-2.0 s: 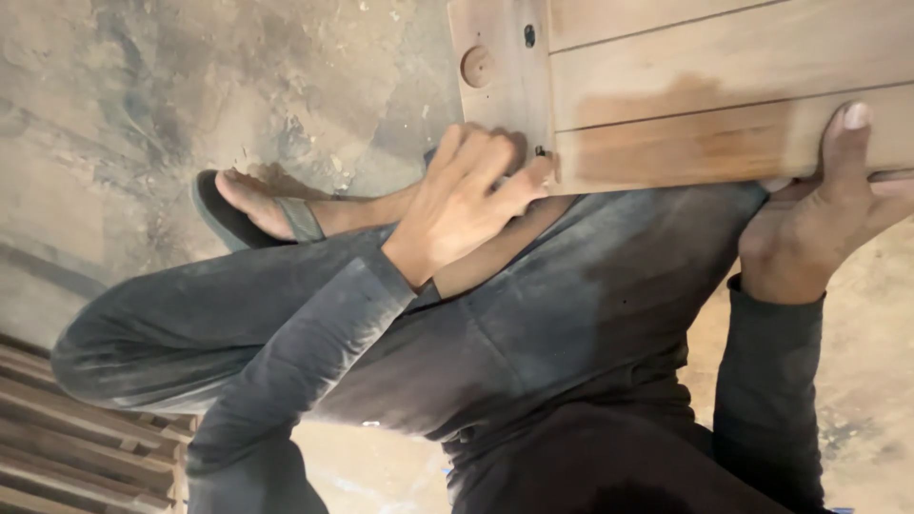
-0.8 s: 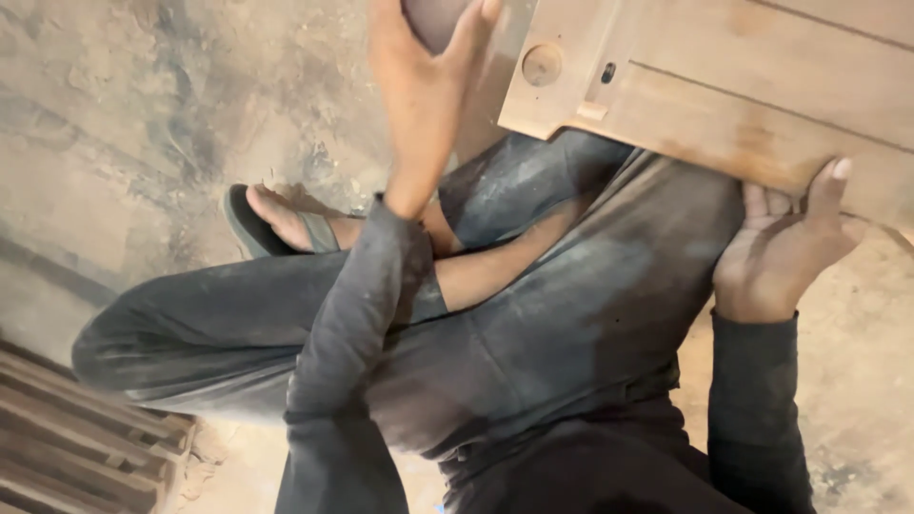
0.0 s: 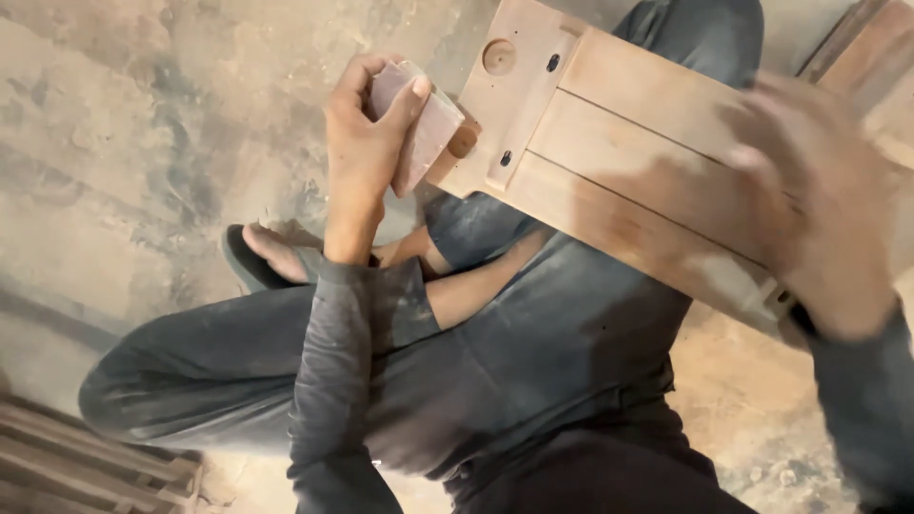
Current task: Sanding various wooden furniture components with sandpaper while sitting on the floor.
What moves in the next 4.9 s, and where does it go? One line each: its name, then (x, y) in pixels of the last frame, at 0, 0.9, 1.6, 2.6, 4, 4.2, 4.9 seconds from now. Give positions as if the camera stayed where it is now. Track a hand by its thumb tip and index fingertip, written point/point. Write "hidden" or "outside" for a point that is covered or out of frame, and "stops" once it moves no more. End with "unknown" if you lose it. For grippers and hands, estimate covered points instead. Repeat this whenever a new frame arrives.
folded sandpaper: (417, 126) (524, 236) (417, 227) (451, 195) (590, 256) (590, 262) (553, 300)
dusty wooden panel with battens: (643, 164) (650, 209) (631, 315) (614, 283) (675, 117) (670, 129) (780, 140)
left hand: (423, 93)/(404, 78) (562, 262)/(482, 191) (459, 208)/(379, 157) (469, 157)/(405, 153) (619, 266)/(566, 234) (631, 278)/(574, 252) (565, 265)/(548, 242)
right hand: (731, 145)/(752, 97) (582, 84)/(582, 12) (588, 294)/(525, 178) (593, 290)/(549, 169) (773, 95)/(848, 14) (779, 107)/(865, 41) (874, 131)/(860, 83)

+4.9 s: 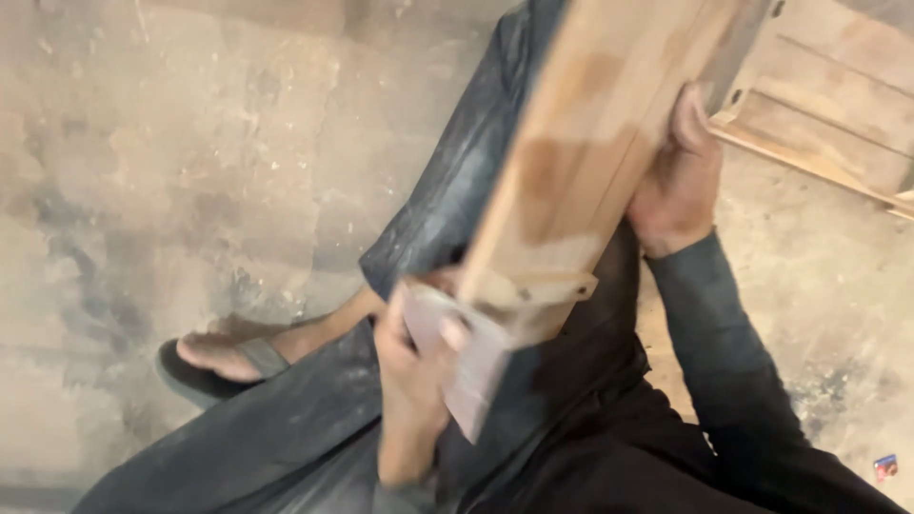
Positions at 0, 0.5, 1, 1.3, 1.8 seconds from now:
folded sandpaper: (460, 354) (654, 476) (523, 366) (551, 298) (672, 96)
dusty wooden panel with battens: (600, 136) (755, 183) (719, 213) (734, 243) (825, 99)
left hand: (452, 323)/(442, 296) (659, 449)/(618, 462) (525, 326)/(503, 315) (550, 260)/(536, 255) (691, 50)/(673, 46)
right hand: (679, 95)/(657, 51) (714, 86)/(654, 33) (698, 127)/(666, 121) (764, 158)/(702, 124) (859, 177)/(809, 144)

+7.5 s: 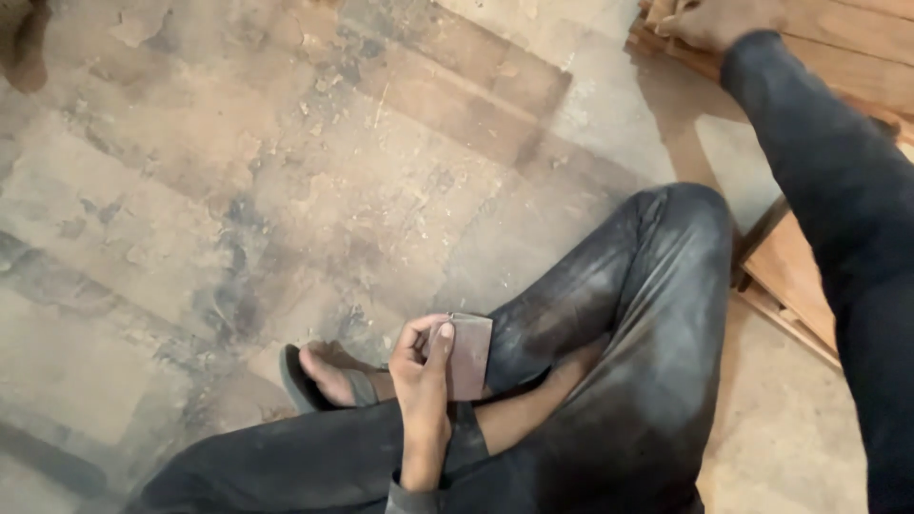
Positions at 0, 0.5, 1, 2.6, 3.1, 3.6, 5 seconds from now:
folded sandpaper: (461, 357) (458, 358) (444, 323) hidden (281, 291) (269, 341) (310, 344)
wooden panel with pale streak: (835, 43) (759, 116) (693, 180) (107, 181) stops
wooden panel with knot: hidden (784, 35) hidden hidden (775, 161) (678, 132) (620, 186)
stack of wooden panels: (800, 79) (800, 79) (800, 79) (756, 148) (788, 180) (720, 172) hidden
left hand: (447, 330)/(448, 326) (433, 328)/(436, 320) (407, 278)/(410, 266) unknown

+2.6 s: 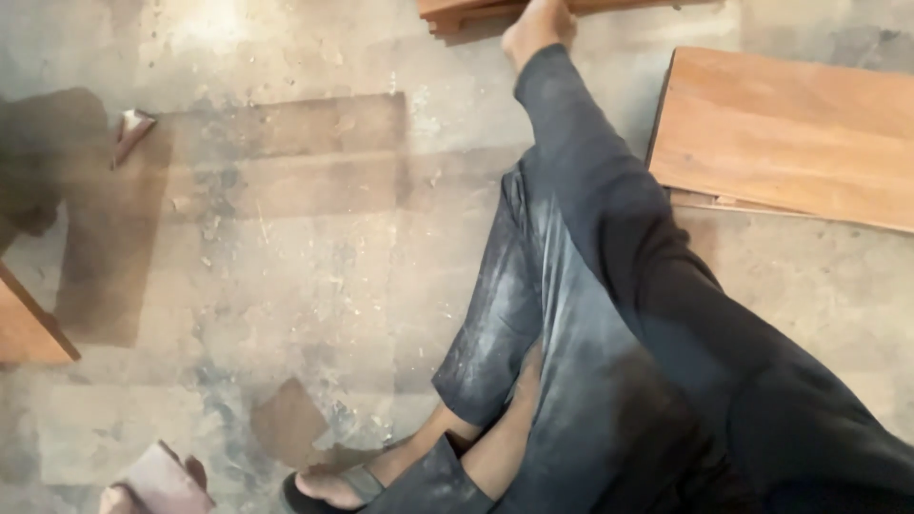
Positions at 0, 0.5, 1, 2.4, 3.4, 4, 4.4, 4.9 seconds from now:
folded sandpaper: hidden (153, 455) (171, 500) (193, 491) outside (364, 483) (354, 492) (279, 505)
wooden panel with knot: hidden (598, 0) (415, 76) (267, 234) (411, 355) (418, 385) outside outside
stack of wooden panels: (557, 9) (600, 24) (438, 109) hidden (11, 443) stops
right hand: outside/(542, 10) outside (411, 91)/(412, 81) (345, 226)/(337, 200) (426, 226)/(417, 250) (373, 298)/(348, 312) (478, 511)/outside outside

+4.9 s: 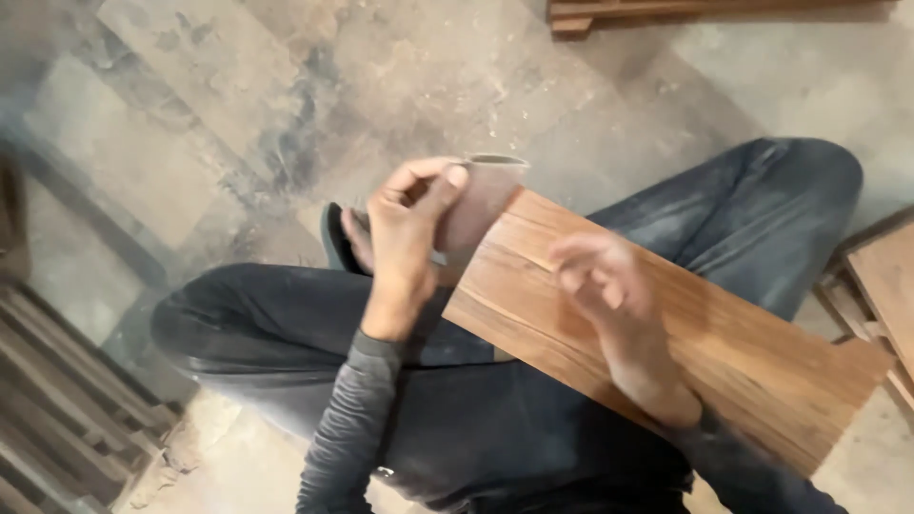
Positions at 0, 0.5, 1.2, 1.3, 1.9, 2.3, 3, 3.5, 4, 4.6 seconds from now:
folded sandpaper: (478, 204) (573, 209) (566, 241) (555, 236) (504, 226) (519, 221) (547, 246) (512, 186) (507, 159) (595, 176)
wooden panel with knot: (664, 336) (664, 336) (664, 336) (664, 336) (664, 336) (664, 336) (664, 336) (652, 323) (684, 292) (728, 238)
left hand: (461, 178)/(458, 170) (515, 207)/(505, 200) (547, 238)/(547, 255) (534, 229)/(521, 261) (464, 202)/(448, 259) (476, 191)/(455, 187) (549, 238)/(549, 228) (496, 197)/(512, 158) (494, 176)/(511, 134) (564, 194)/(620, 151)
right hand: (556, 286)/(545, 277) (614, 229)/(599, 217) (642, 234)/(611, 231) (633, 241)/(598, 243) (525, 242)/(548, 276) (532, 239)/(576, 223) (566, 233)/(564, 227) (846, 343)/outside (889, 371)/(831, 337) (878, 317)/(840, 295)

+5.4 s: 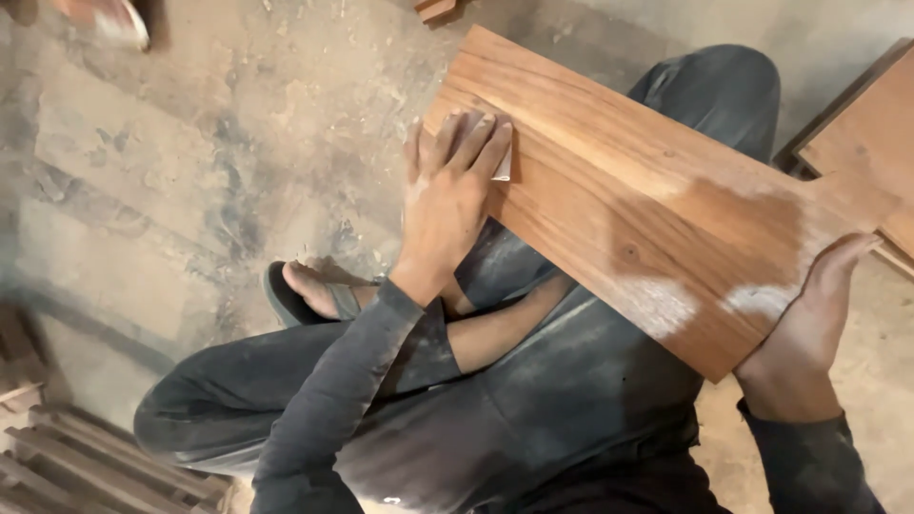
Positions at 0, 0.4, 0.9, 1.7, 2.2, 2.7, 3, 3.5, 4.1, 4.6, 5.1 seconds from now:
folded sandpaper: (483, 147) (503, 159) (569, 134) (511, 43) (732, 184) (821, 218) (818, 224) (766, 187) (534, 117) (555, 141) (704, 244)
wooden panel with knot: (643, 203) (638, 205) (624, 227) (646, 214) (630, 203) (635, 204) (627, 207) (626, 210) (627, 216) (603, 196) (619, 195)
left hand: (485, 183)/(506, 123) (500, 184)/(523, 123) (557, 131)/(568, 112) (533, 59)/(537, 65) (729, 246)/(787, 217) (804, 282)/(906, 221) (800, 279)/(904, 223) (790, 239)/(838, 181) (579, 167)/(593, 135) (577, 196)/(602, 169) (690, 289)/(715, 249)
right hand: (869, 244)/(769, 187) (848, 248)/(769, 213) (904, 279)/(831, 245) (877, 287)/(820, 237) (851, 284)/(787, 235) (863, 272)/(808, 226) (848, 277)/(800, 229) (850, 269)/(778, 228) (848, 267)/(793, 222) (808, 253)/(758, 228) (819, 258)/(754, 223)

